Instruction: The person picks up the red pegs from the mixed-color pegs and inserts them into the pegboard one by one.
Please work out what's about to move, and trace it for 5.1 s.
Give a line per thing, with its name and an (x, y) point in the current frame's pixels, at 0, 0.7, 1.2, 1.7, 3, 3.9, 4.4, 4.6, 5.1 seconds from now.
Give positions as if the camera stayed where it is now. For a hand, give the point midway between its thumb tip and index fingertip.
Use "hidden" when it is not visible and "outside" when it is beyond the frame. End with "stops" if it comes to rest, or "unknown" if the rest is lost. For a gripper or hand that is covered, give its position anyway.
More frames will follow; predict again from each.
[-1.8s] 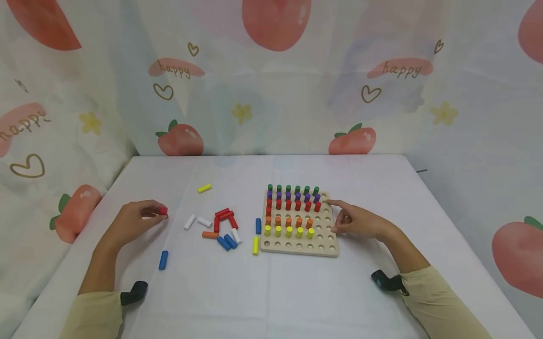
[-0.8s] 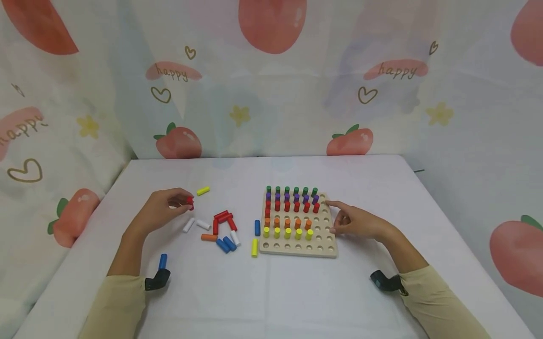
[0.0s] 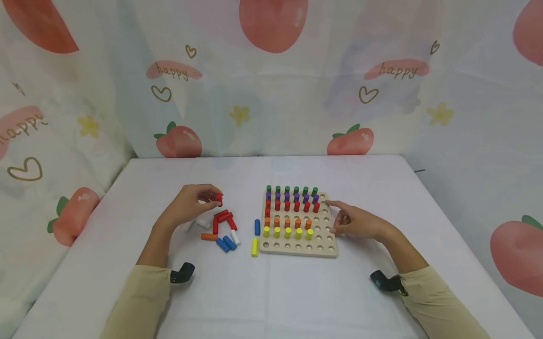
red wooden peg: (219, 198) (235, 199) (242, 199) (257, 198) (273, 200) (276, 205) (277, 208) stops
left hand: (231, 200) (247, 201) (254, 201) (269, 199) (285, 202) (287, 208) stops

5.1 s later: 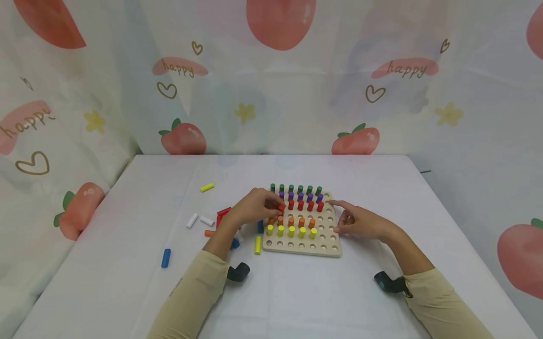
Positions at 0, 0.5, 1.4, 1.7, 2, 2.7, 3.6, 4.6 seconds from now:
left hand: (293, 211) (292, 211) (292, 211) (292, 211) (293, 211) (287, 210) (270, 211) (248, 215)

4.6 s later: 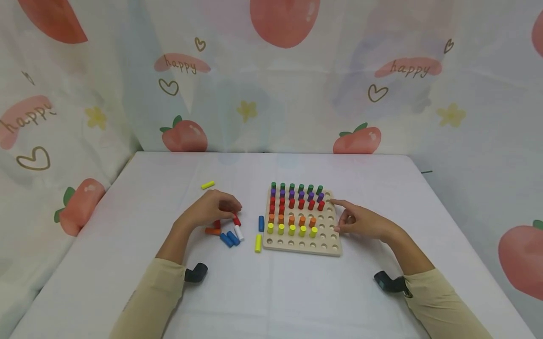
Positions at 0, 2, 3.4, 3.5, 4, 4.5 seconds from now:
red wooden peg: (236, 220) (237, 217) (238, 212) (238, 211) (242, 207) (253, 204)
left hand: (249, 213) (249, 211) (251, 216) (251, 215) (255, 211) (266, 208)

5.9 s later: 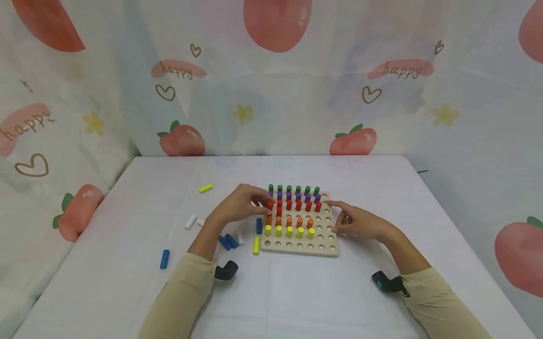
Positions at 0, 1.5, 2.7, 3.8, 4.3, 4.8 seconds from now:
red wooden peg: (270, 204) (288, 205) stops
left hand: (283, 208) (300, 208) stops

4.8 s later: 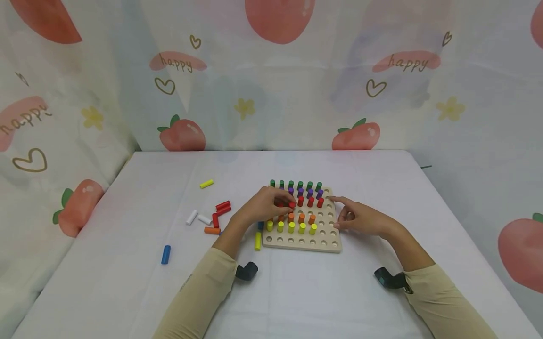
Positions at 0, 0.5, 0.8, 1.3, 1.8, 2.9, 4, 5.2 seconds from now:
left hand: (303, 208) (303, 208) (303, 208) (302, 208) (293, 206) (252, 204) (232, 204) (233, 199)

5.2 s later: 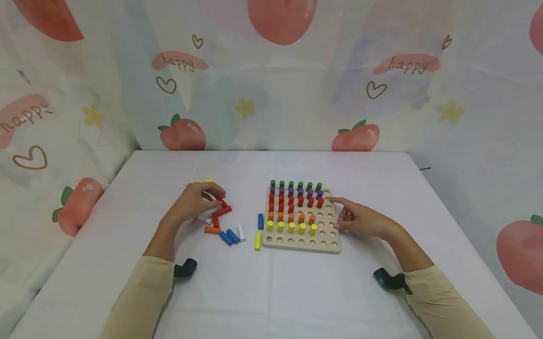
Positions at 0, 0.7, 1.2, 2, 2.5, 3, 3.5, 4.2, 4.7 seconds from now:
red wooden peg: (222, 202) (225, 201) (224, 198) (234, 193) (252, 187) (273, 189) (287, 191) (299, 196) (304, 199)
left hand: (233, 198) (237, 205) (238, 202) (247, 195) (266, 190) (285, 191) (299, 195) (311, 198) (315, 203)

